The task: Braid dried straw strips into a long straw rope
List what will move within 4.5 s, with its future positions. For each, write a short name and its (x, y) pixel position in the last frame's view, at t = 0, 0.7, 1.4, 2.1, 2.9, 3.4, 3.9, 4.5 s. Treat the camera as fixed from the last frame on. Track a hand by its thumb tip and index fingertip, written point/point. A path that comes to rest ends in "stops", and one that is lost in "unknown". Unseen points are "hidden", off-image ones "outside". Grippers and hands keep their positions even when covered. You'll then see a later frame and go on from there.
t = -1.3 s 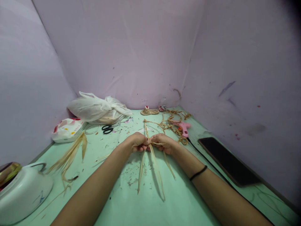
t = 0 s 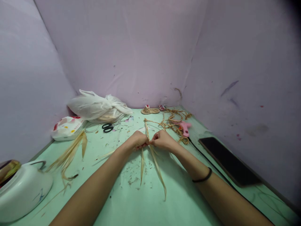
left hand: (148, 145)/(146, 144) (148, 141)/(145, 140) (150, 140)/(143, 138) (149, 143)/(147, 143) (151, 144)/(150, 146) (150, 144)/(150, 146) (150, 146)/(148, 146) (148, 145)/(144, 144)
right hand: (152, 143)/(153, 145) (150, 143)/(151, 145) (160, 135)/(161, 136) (150, 143)/(153, 144) (150, 143)/(152, 145) (150, 143)/(152, 148) (154, 143)/(154, 147) (146, 148)/(149, 149)

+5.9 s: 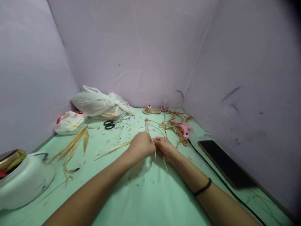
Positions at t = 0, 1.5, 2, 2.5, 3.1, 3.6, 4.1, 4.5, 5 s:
right hand: (151, 144)/(152, 144) (151, 142)/(151, 143) (150, 146)/(151, 148) (151, 146)/(151, 147) (152, 146)/(151, 148) (149, 150)/(150, 153) (150, 148)/(150, 149) stops

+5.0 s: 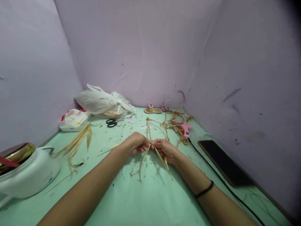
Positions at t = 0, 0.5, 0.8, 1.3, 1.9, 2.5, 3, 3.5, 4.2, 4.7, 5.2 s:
braided straw rope: (150, 137) (150, 138) (151, 138) (150, 138) (150, 137) (151, 138) (150, 139) (150, 139) (150, 140) (146, 127) (147, 138)
dried straw strip: (111, 149) (111, 149) (111, 149) (111, 149) (111, 149) (111, 149) (111, 149) (111, 149) (111, 149) (107, 148) (148, 125)
left hand: (149, 142)/(150, 144) (151, 148)/(150, 147) (152, 147)/(148, 146) (150, 147)/(147, 146) (152, 154)/(151, 156) (153, 146)/(153, 149) (150, 149)/(148, 150) (153, 149)/(149, 148) (150, 151)/(150, 152) (150, 145)/(154, 141) (148, 148)/(146, 149)
right hand: (151, 145)/(153, 147) (155, 147)/(153, 148) (153, 149)/(153, 152) (154, 142)/(154, 145) (153, 147)/(153, 148) (151, 146)/(152, 147) (154, 150)/(153, 152) (156, 138)/(155, 144) (160, 139)/(159, 141) (131, 141)/(132, 141) (159, 127)/(164, 126)

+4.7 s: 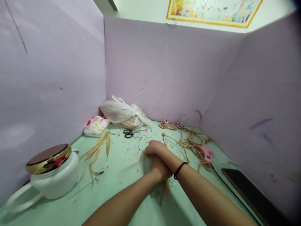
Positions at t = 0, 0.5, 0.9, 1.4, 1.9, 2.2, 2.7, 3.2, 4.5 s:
braided straw rope: (165, 143) (169, 156) stops
dried straw strip: (139, 161) (199, 151) (185, 171) (185, 176) (181, 174) (181, 174) (178, 170) (178, 169) (203, 194)
left hand: (169, 163)/(172, 160) (169, 167)/(167, 167) (171, 168)/(167, 168) (170, 167)/(165, 166) (170, 167)/(166, 166) (169, 166)/(166, 167) (168, 167)/(166, 168) (170, 167)/(167, 167) (171, 167)/(171, 169)
right hand: (149, 156)/(149, 155) (186, 147)/(191, 146) (178, 166)/(180, 170) (179, 167)/(176, 168) (176, 170)/(176, 171) (175, 167)/(172, 170) (172, 169)/(170, 170) stops

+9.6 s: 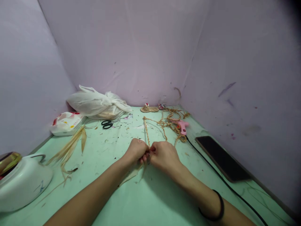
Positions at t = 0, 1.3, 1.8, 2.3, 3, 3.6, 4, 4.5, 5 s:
braided straw rope: (148, 139) (147, 141) (146, 139) (144, 137) (147, 130) (150, 139) stops
dried straw strip: (83, 139) (83, 139) (79, 139) (135, 144) (156, 145) (158, 143) (160, 154) (166, 157) (165, 162)
right hand: (149, 153)/(151, 155) (161, 141)/(161, 145) (77, 149)/(85, 145) (153, 144)/(153, 144) (147, 138)/(146, 140) (160, 141)/(160, 146) (156, 147)/(155, 152) (156, 147)/(158, 151) (154, 152)/(155, 157)

